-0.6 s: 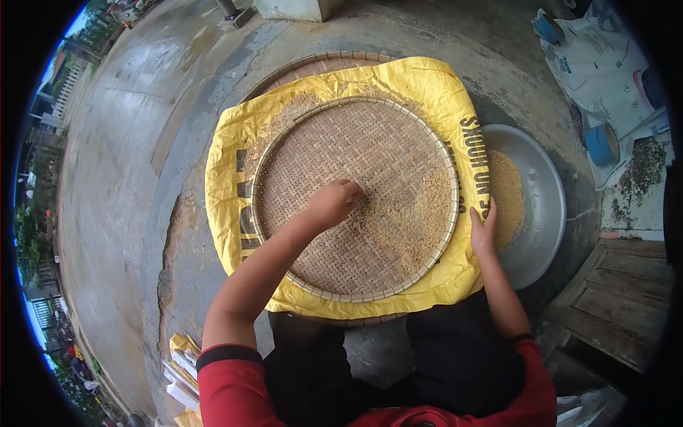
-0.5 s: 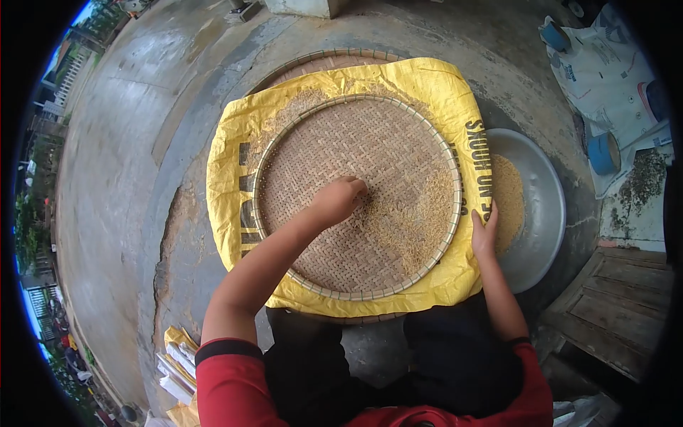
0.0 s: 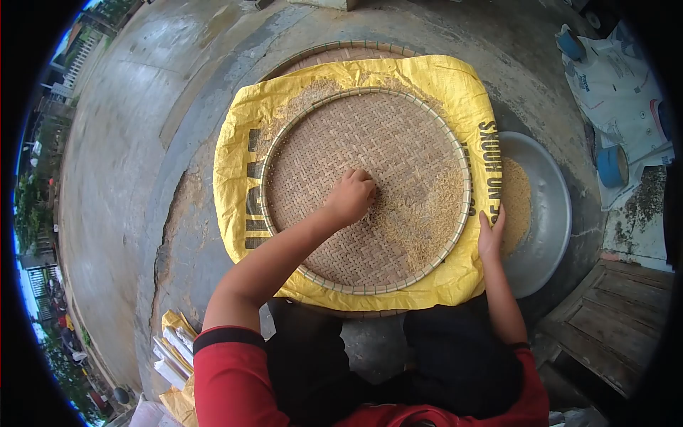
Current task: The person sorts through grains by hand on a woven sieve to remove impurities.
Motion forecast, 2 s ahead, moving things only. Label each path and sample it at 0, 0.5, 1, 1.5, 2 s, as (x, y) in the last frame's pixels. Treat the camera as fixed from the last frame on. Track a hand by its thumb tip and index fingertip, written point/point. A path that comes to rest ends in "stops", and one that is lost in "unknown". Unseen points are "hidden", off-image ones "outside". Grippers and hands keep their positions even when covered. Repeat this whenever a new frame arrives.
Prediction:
left hand: (371, 202)/(370, 194) (425, 184)/(423, 178) (399, 243)/(411, 233) (389, 220)/(400, 215) (337, 220)/(342, 211)

